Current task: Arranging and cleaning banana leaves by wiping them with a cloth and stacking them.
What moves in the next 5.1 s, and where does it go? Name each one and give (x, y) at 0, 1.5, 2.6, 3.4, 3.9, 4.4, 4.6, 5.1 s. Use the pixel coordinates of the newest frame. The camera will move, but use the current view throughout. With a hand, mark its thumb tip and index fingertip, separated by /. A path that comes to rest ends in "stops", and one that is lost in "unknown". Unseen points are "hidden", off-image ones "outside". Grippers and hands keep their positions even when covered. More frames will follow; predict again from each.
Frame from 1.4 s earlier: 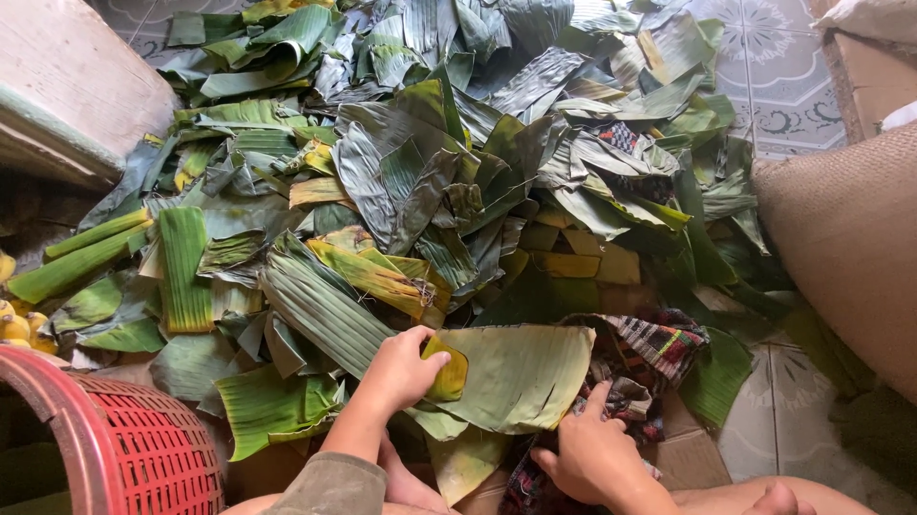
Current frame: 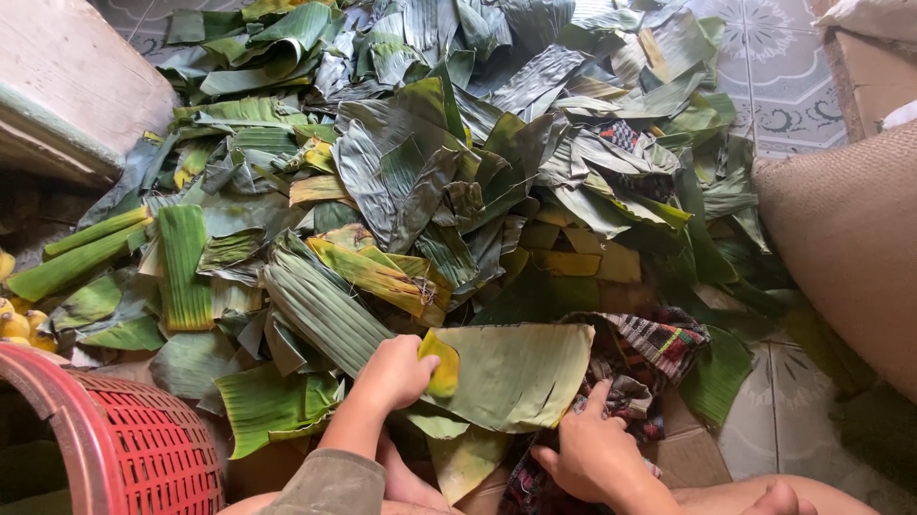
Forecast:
left hand: (430, 362)/(418, 363) (406, 362)/(435, 342) (433, 343)/(433, 349) (434, 354)/(427, 342) (430, 349)/(421, 347) (439, 359)/(433, 352) (449, 358)/(434, 349) (444, 352)/(440, 345)

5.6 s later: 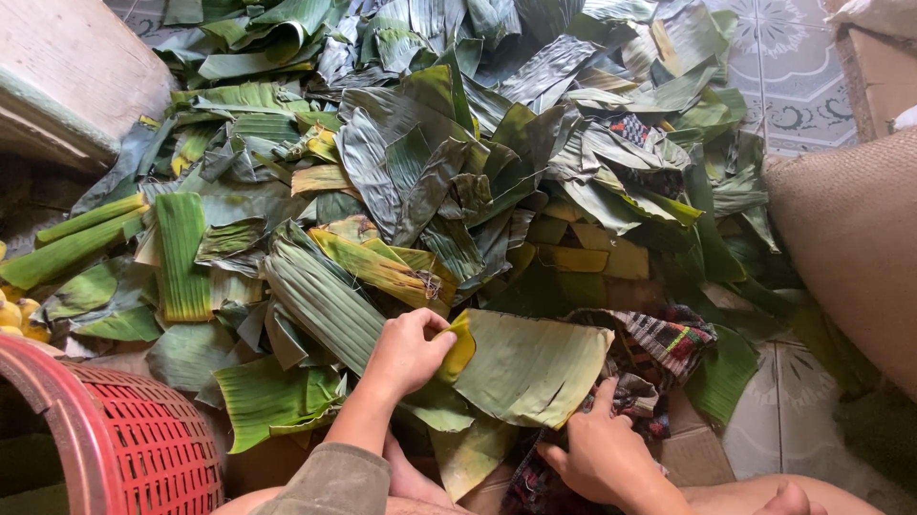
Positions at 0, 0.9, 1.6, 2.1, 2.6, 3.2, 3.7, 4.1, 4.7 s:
pale banana leaf piece with yellow end: (524, 366) (516, 356) (442, 349) (434, 353) hidden hidden hidden hidden hidden
dark red and grey checked cloth: (642, 366) (667, 329) (526, 332) (677, 352) (694, 362) (707, 344) (690, 342) stops
folded glossy green banana leaf: hidden hidden hidden hidden hidden hidden (385, 144) (358, 327) (333, 308)
left hand: (446, 338)/(443, 336) (436, 337)/(432, 333) (439, 343)/(428, 348) (371, 383)/(372, 364) (28, 481)/(34, 442) (492, 288)/(488, 248) (339, 166)/(346, 140) (281, 292)/(223, 274) (480, 227)/(478, 214)
right hand: (550, 450)/(578, 403) (619, 380)/(608, 357) (498, 370)/(495, 354) (617, 363)/(650, 307) (614, 417)/(635, 322) (629, 358)/(618, 320) (625, 348)/(619, 315) (627, 355)/(622, 316) (622, 351)/(614, 314)

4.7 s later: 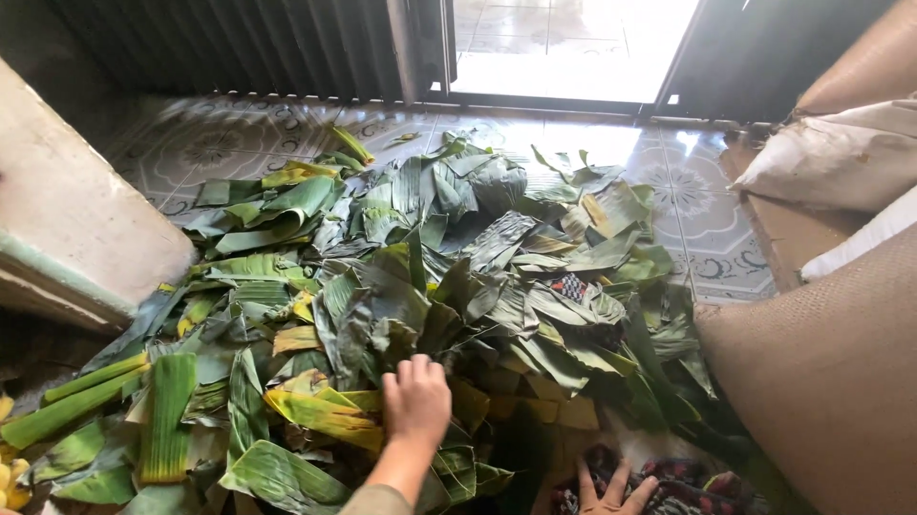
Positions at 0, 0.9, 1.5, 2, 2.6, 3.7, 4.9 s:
dark red and grey checked cloth: (666, 489) (659, 499) (646, 501) (647, 502) (651, 502) (650, 503) (661, 497)
long green banana leaf strip: hidden (313, 438) (317, 382) outside (484, 513) (457, 472) (513, 481)
left hand: (430, 381)/(429, 369) (283, 464)/(279, 438) (281, 443)/(277, 431) outside outside (381, 496)/(391, 488) outside
right hand: (597, 503)/(581, 461) outside/(588, 466) outside/(579, 455) outside/(581, 450) outside/(585, 450) outside/(587, 450) outside/(609, 462)

